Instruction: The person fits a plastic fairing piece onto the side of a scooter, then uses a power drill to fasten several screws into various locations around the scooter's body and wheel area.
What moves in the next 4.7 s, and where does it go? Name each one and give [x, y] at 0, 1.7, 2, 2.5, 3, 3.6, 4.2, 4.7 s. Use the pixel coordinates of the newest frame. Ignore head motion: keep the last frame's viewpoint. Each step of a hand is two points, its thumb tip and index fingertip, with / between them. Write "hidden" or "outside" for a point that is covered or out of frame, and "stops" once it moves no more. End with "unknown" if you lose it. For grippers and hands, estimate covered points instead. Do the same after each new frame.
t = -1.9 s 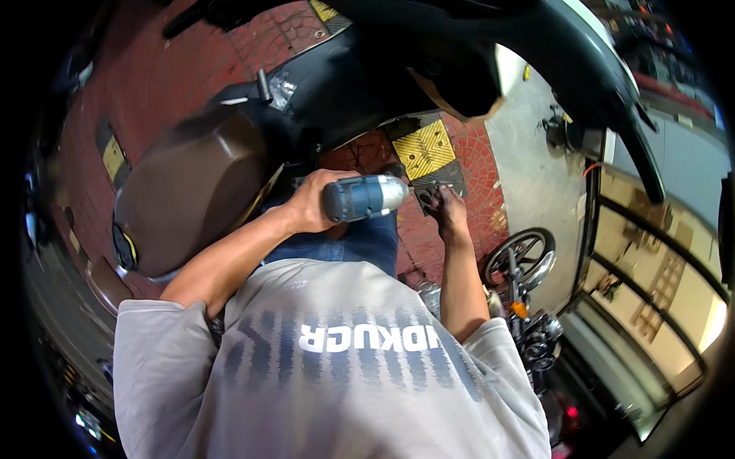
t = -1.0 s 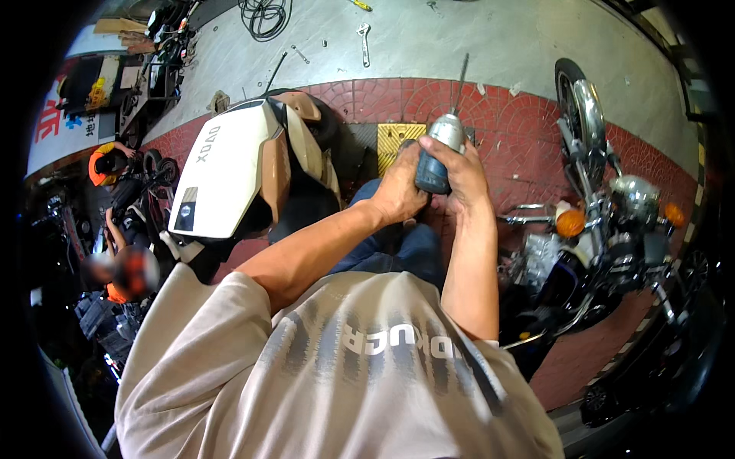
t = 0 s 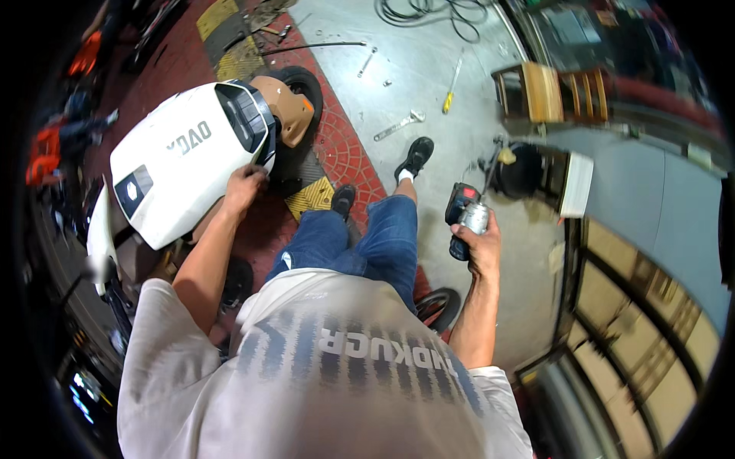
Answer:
blue and silver cordless impact driver: [469, 223] outside outside outside outside outside stops
scooter front wheel with tan fender: [289, 106] [286, 115] [290, 119] [298, 139] stops
left hand: [262, 174]/[267, 173] [310, 83]/[299, 82] [314, 94]/[306, 91] [327, 125]/[321, 125] [299, 125]/[301, 133] [304, 139]/[305, 144] [302, 136]/[302, 143] [315, 81]/[317, 82]
right hand: [454, 226]/[470, 207] outside outside outside outside outside outside outside

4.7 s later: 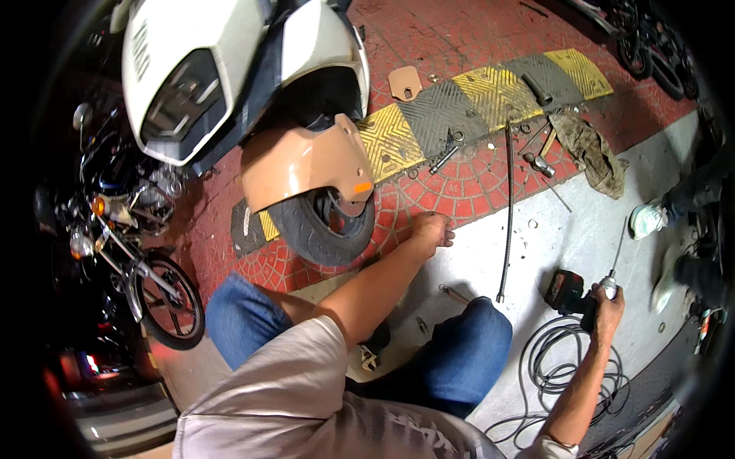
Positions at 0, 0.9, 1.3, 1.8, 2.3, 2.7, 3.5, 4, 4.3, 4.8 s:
blue and silver cordless impact driver: [596, 298] [589, 282] [197, 297] [189, 228] [224, 225] [241, 223] [260, 233] [251, 216] [240, 181] [281, 227]
scooter front wheel with tan fender: [315, 189] [315, 189] [315, 189] [315, 189] [315, 189] [315, 189] [315, 189] [289, 175] [320, 161] [339, 190]
small metal screw: hidden hidden hidden [133, 178] [144, 207] [158, 193] [184, 182] [197, 171] [205, 165] [222, 152]
left hand: [446, 216]/[446, 218] [355, 183]/[372, 189] [149, 172]/[146, 176] [132, 176]/[131, 176] [139, 207]/[143, 206] [152, 193]/[157, 189] [176, 226]/[184, 208] [345, 247]/[345, 230] [404, 215]/[405, 193] [254, 143]/[267, 125]
right hand: [605, 288]/[607, 286] [559, 281]/[568, 270] [219, 297]/[256, 272] [188, 234]/[206, 217] [214, 239]/[218, 227] [225, 237]/[230, 229] [247, 244]/[247, 240] [252, 246]/[253, 236] [259, 238]/[261, 221] [262, 235]/[261, 229]

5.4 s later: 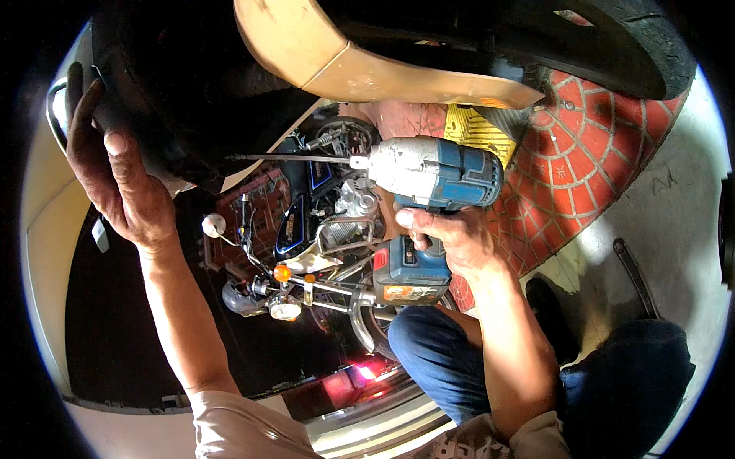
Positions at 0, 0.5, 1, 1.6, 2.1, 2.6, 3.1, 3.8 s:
blue and silver cordless impact driver: [434, 180] [435, 175] [433, 169] [418, 164] [418, 165] [369, 186] [370, 170] [360, 155]
small metal screw: [230, 157] [228, 151] [218, 150] [223, 153] [219, 149] [213, 154] [212, 147] hidden
left hand: [116, 138]/[98, 91] [125, 107]/[88, 77] [123, 97]/[89, 65] [119, 96]/[94, 65] [117, 108]/[102, 89] [118, 106]/[107, 84] [118, 93]/[98, 70] [114, 95]/[94, 74]
right hand: [402, 215]/[408, 207] [405, 208]/[408, 200] [404, 205]/[405, 195] [396, 202]/[394, 200] [395, 203]/[389, 198] [352, 206]/[359, 226] [350, 194]/[367, 213] [344, 181]/[357, 194]

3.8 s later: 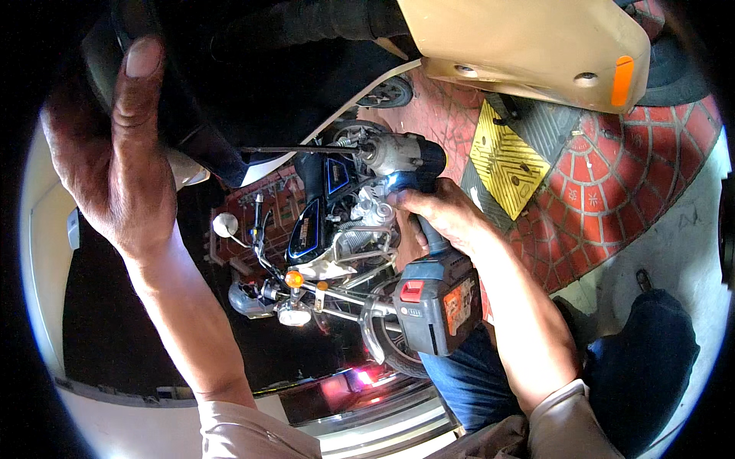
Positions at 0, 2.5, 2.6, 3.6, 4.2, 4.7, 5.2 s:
blue and silver cordless impact driver: [405, 170] outside outside hidden hidden hidden hidden
scooter front wheel with tan fender: [568, 55] [568, 55] [568, 55] [568, 55] [568, 55] [568, 55] [562, 10]
right hand: [388, 198]/[398, 211] outside unknown

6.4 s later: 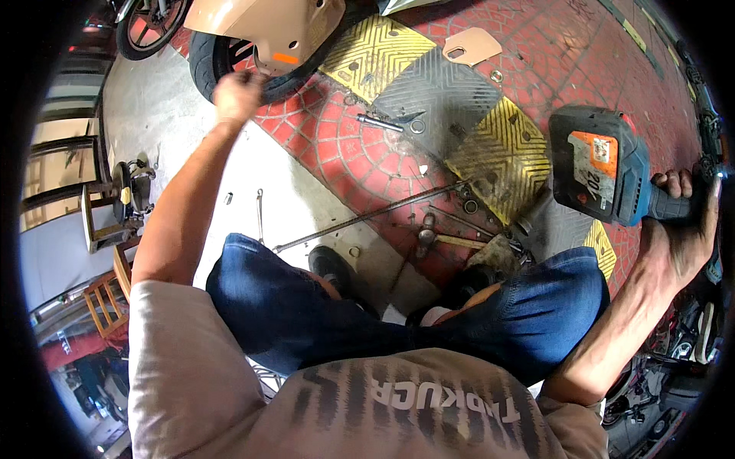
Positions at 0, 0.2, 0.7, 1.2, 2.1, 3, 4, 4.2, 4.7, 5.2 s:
blue and silver cordless impact driver: [680, 204] [684, 218] [706, 268] [717, 182] [642, 87] [411, 169] [393, 10] hidden hidden hidden
left hand: [267, 74]/[254, 83] [344, 107]/[332, 101] [363, 108]/[359, 99] [402, 57]/[409, 56] unknown
right hand: [707, 191]/[696, 172] [712, 207]/[702, 184] unknown

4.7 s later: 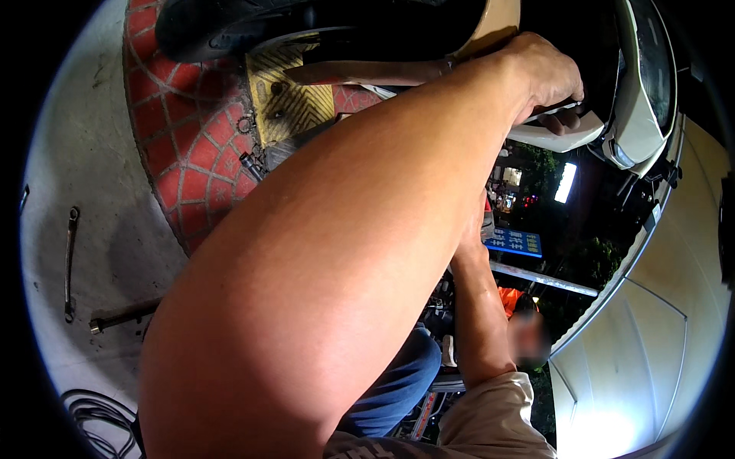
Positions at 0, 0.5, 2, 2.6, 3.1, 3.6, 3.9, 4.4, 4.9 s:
blue and silver cordless impact driver: hidden hidden hidden hidden [434, 236] [413, 285] [401, 295] [379, 288] [365, 295]
small metal screw: hidden hidden hidden [562, 121] hidden hidden hidden [524, 209] [514, 186]
left hand: [583, 93]/[583, 98] [579, 95]/[576, 94] [585, 94]/[583, 99] [559, 109]/[562, 123] [468, 112]/[468, 114] [459, 159]/[457, 165] [458, 163]/[454, 169] [527, 203]/[517, 200] [525, 191]/[508, 186]
right hand: [406, 187]/[445, 155] [405, 142]/[439, 122] [399, 149]/[432, 122] [375, 202]/[413, 169] [401, 254]/[436, 231] [397, 305]/[434, 275] [392, 315]/[424, 280] [373, 316]/[402, 277] [369, 322]/[394, 281]

